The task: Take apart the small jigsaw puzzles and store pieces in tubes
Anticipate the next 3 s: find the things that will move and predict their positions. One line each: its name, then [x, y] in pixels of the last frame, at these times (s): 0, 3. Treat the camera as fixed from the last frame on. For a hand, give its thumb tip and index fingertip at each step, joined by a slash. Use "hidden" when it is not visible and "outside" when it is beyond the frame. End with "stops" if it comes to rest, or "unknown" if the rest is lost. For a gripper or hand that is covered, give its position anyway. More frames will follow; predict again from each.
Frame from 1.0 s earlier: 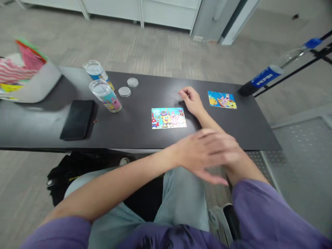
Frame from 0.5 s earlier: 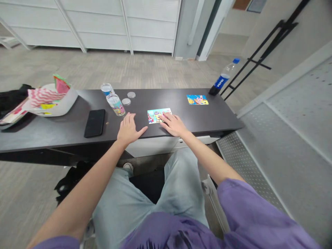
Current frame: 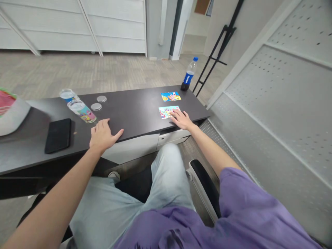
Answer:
light blue cartoon jigsaw puzzle: [170, 112] [176, 109]
right hand: [169, 118]/[165, 115] [162, 107]/[163, 102]

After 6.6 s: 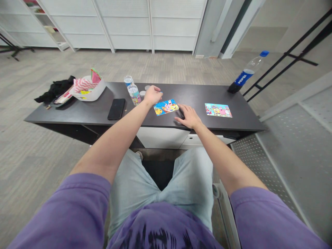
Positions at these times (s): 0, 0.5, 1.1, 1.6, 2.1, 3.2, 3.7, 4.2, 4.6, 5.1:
left hand: [165, 91]/[160, 90] [159, 103]/[155, 101] [161, 107]/[156, 105] [161, 108]/[157, 105] [162, 108]/[158, 106] [164, 105]/[159, 100] [167, 107]/[162, 101] [169, 108]/[165, 104] [173, 106]/[169, 104] [171, 100]/[167, 97]

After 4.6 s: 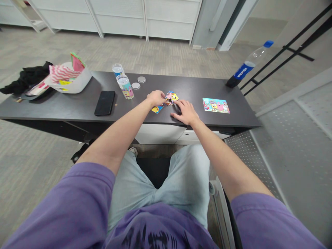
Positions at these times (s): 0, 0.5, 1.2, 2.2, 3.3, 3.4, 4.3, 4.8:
left hand: [169, 101]/[165, 98] [167, 94]/[163, 90] [172, 99]/[169, 95] [158, 111]/[154, 105] [157, 104]/[155, 101] [158, 101]/[156, 97] [169, 90]/[166, 89] [162, 77]/[163, 84]
right hand: [170, 114]/[171, 103] [170, 114]/[171, 103] [170, 114]/[172, 102] [170, 113]/[172, 102] [171, 113]/[172, 104] [171, 113]/[172, 104] [166, 106]/[169, 93] [154, 108]/[156, 91]

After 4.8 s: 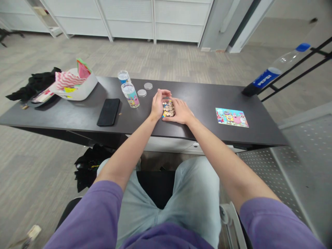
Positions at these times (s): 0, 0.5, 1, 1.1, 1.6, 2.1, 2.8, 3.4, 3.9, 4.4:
left hand: [171, 85]/[172, 92] [161, 116]/[159, 108] [168, 118]/[168, 110] stops
right hand: [161, 118]/[163, 99] [160, 113]/[163, 103] [159, 108]/[166, 105] [159, 108]/[166, 105] [162, 111]/[166, 108] [164, 112]/[167, 111] [165, 111]/[167, 112] [167, 112]/[167, 115] [165, 115]/[166, 112] unknown

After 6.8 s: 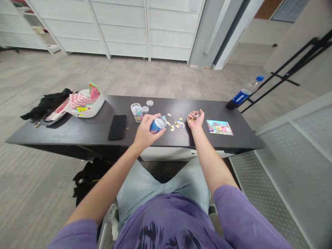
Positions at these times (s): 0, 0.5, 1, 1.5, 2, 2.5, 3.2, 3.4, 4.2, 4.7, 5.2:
deep blue and yellow jigsaw puzzle: [194, 118] [182, 113] [180, 115] [179, 114] [176, 117] [178, 113] hidden hidden [166, 119] [161, 121] [162, 123]
clear tube with blue label: [158, 125] [168, 124] [170, 123] [169, 123] [169, 123] [168, 123] [168, 122] [168, 122] [143, 122] [145, 123] [146, 122]
left hand: [162, 126]/[159, 113] [174, 126]/[171, 119] [174, 126]/[171, 119] [173, 126]/[170, 119] [173, 125]/[170, 119] [173, 125]/[169, 119] [172, 123]/[168, 118] [172, 123]/[168, 117] [149, 121]/[144, 115] [152, 121]/[147, 116] [152, 122]/[147, 116]
right hand: [202, 104]/[197, 104] [192, 96]/[188, 109] [189, 97]/[185, 110] [184, 96]/[181, 110] [185, 95]/[181, 110] [186, 95]/[180, 109] [194, 98]/[177, 108] [193, 98]/[178, 108] [155, 130]/[166, 116] [151, 125]/[158, 122] [153, 124]/[160, 123]

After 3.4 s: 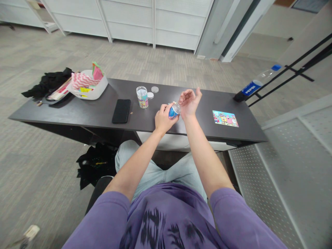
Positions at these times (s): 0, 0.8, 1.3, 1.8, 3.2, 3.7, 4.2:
clear tube with blue label: [174, 111] [148, 109] [151, 109] stops
left hand: [178, 111]/[174, 106] [155, 107]/[150, 101] [158, 108]/[152, 102] [158, 108]/[153, 103] [159, 111]/[152, 103] stops
right hand: [205, 82]/[186, 94] [160, 117]/[171, 104] [157, 112]/[163, 110] [159, 111]/[166, 111] [168, 110]/[172, 108] [170, 111]/[172, 110] [172, 110]/[172, 112]

